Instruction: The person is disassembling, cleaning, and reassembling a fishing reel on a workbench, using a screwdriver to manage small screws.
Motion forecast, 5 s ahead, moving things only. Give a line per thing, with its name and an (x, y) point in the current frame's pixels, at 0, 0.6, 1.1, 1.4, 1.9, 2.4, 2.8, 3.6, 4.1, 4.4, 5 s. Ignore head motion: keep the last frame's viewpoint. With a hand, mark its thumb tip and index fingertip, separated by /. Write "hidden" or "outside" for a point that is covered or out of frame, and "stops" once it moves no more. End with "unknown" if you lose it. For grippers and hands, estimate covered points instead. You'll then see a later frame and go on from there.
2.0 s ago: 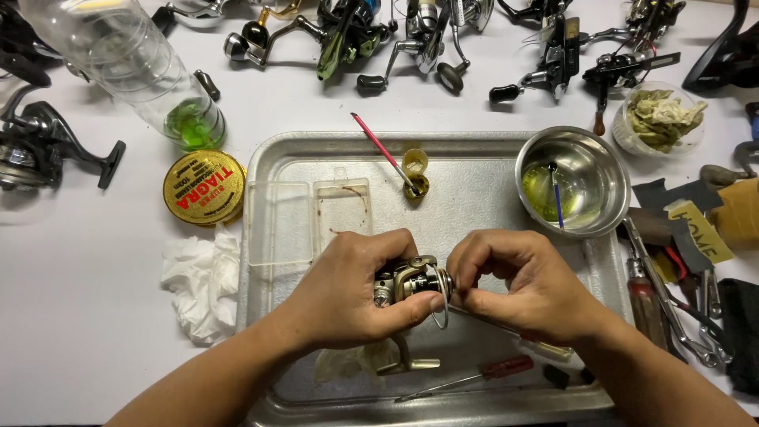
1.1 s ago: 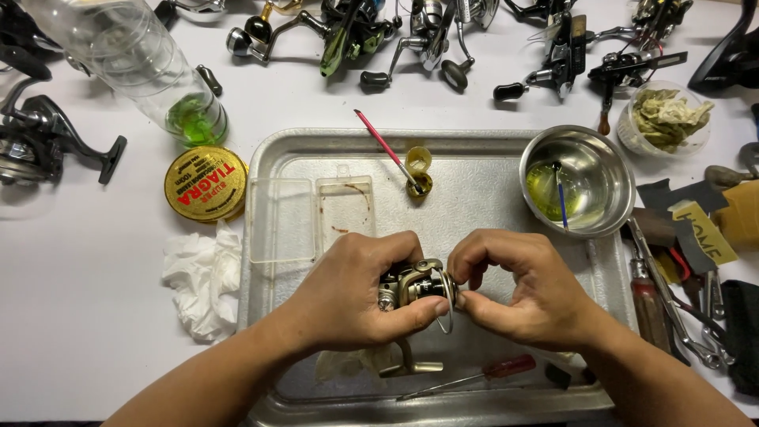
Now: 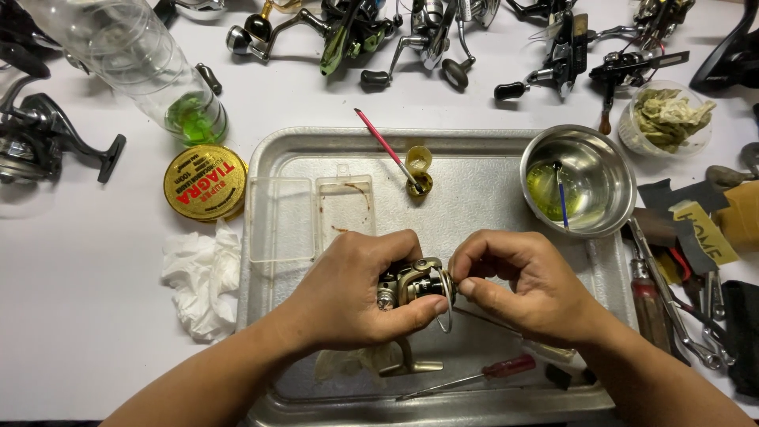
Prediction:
black reel spool: (434, 285) (436, 295) (437, 302) (434, 297) (434, 293) (434, 292) (434, 289) (433, 287) stops
left hand: (442, 306)/(395, 285) (445, 316)/(401, 287) (447, 321)/(414, 286) (443, 315)/(410, 284) (442, 313)/(406, 283) (442, 312)/(403, 283) (441, 310)/(401, 281) (441, 308)/(400, 280) (440, 307)/(398, 279) stops
right hand: (460, 284)/(457, 282) (459, 290)/(462, 286) (457, 301)/(466, 292) (457, 300)/(466, 286) (458, 303)/(469, 287) (460, 303)/(467, 287) (459, 302)/(468, 287) (456, 300)/(465, 287) stops

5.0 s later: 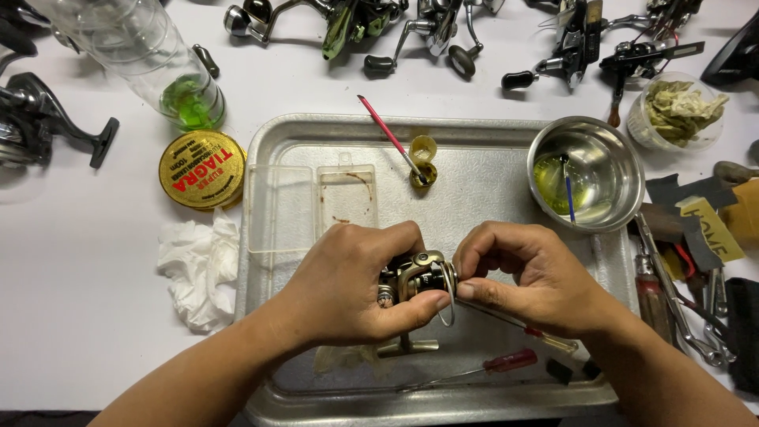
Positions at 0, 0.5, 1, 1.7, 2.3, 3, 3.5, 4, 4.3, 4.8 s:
gold spinning reel body: (409, 279) (409, 279) (409, 281) (406, 275) (409, 279) (412, 288) (417, 300) (410, 285) stops
small round drag knob: (455, 275) (455, 275) (455, 277) (453, 271) (458, 279) (460, 283) (465, 299) (455, 278) stops
black reel spool: (433, 279) (432, 279) (433, 281) (431, 273) (434, 279) (435, 288) (440, 303) (433, 285) stops
left hand: (443, 298)/(399, 272) (442, 298)/(398, 272) (443, 300)/(400, 273) (441, 292)/(395, 269) (444, 297)/(399, 273) (445, 307)/(409, 277) (448, 323)/(412, 286) (442, 304)/(399, 273) stops
right hand: (457, 292)/(467, 281) (457, 291)/(468, 283) (459, 291)/(465, 285) (456, 286)/(460, 266) (455, 294)/(474, 299) (463, 288)/(471, 277) (457, 291)/(473, 299) (461, 289)/(466, 282) (460, 285)/(459, 270) (458, 289)/(465, 277)

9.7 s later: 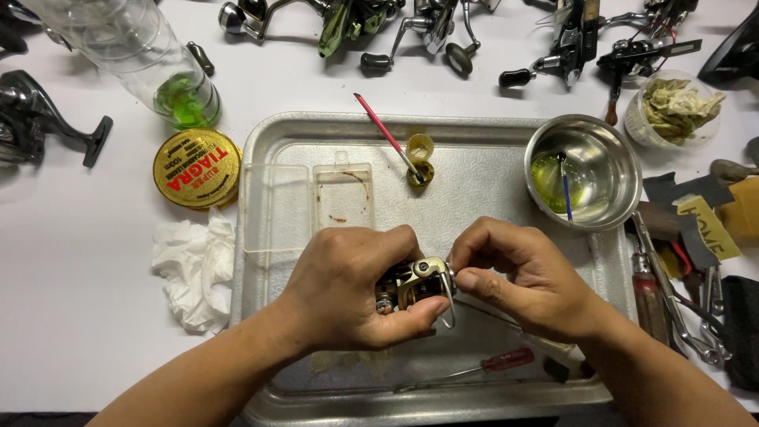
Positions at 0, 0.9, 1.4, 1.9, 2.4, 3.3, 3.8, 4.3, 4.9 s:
right hand: (462, 276)/(456, 271) (462, 294)/(475, 286) (471, 279)/(466, 276) (456, 279)/(454, 270) (446, 290)/(461, 298) (455, 290)/(461, 283) (458, 276)/(455, 271) (464, 275)/(468, 280) (448, 307)/(442, 264)

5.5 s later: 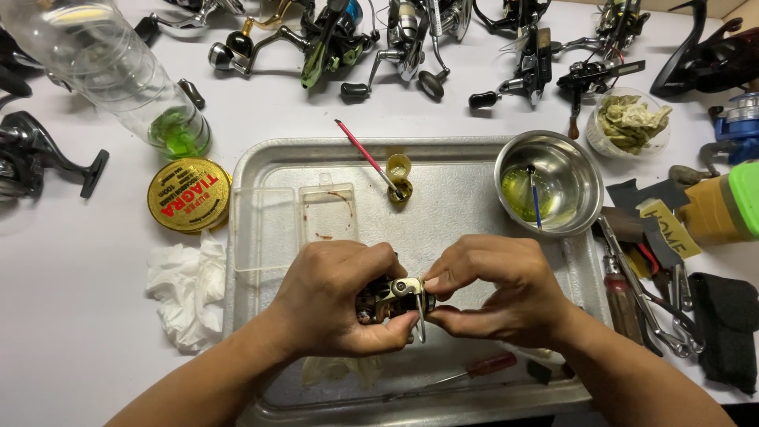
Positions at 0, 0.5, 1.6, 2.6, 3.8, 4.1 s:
gold spinning reel body: (389, 300) (392, 306) (385, 292) (387, 292) (384, 288) (383, 285)
small round drag knob: (431, 299) (431, 301) (427, 288) (431, 293) (429, 285) (437, 275)
black reel spool: (408, 302) (410, 308) (405, 290) (406, 293) (404, 287) (401, 284)
left hand: (412, 314)/(390, 286) (413, 323)/(392, 290) (410, 307)/(384, 277) (411, 308)/(388, 280) (410, 305)/(386, 274) (408, 300)/(381, 273)
right hand: (423, 316)/(432, 292) (427, 309)/(437, 305) (423, 308)/(437, 301) (426, 296)/(442, 308) (429, 303)/(442, 303) (429, 296)/(443, 291)

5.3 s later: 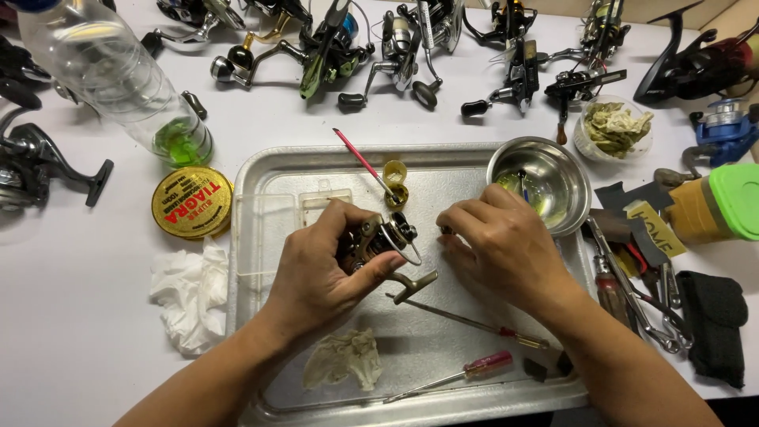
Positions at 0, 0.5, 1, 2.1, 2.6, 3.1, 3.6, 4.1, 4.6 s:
gold spinning reel body: (372, 243) (380, 237) (396, 267) (391, 266) (388, 251) (380, 243) (370, 245) (377, 247) (400, 294)
small round drag knob: (447, 229) (544, 261) hidden hidden (498, 245) (498, 245) (498, 245) hidden hidden
black reel spool: (393, 232) (397, 226) (416, 258) (516, 221) (510, 239) (500, 256) (505, 257) (509, 253) hidden
left hand: (400, 259)/(371, 233) (406, 262)/(378, 227) (416, 311)/(394, 242) (414, 301)/(405, 249) (408, 280)/(390, 234) (402, 266)/(382, 231) (384, 242)/(376, 224) (393, 262)/(382, 235) (418, 330)/(416, 283)
right hand: (443, 240)/(445, 224) (534, 275)/(549, 261) (520, 291)/(530, 272) (518, 241)/(532, 201) (508, 261)/(510, 219) (496, 275)/(497, 242) (502, 276)/(508, 242) (488, 262)/(501, 227) (441, 304)/(444, 274)

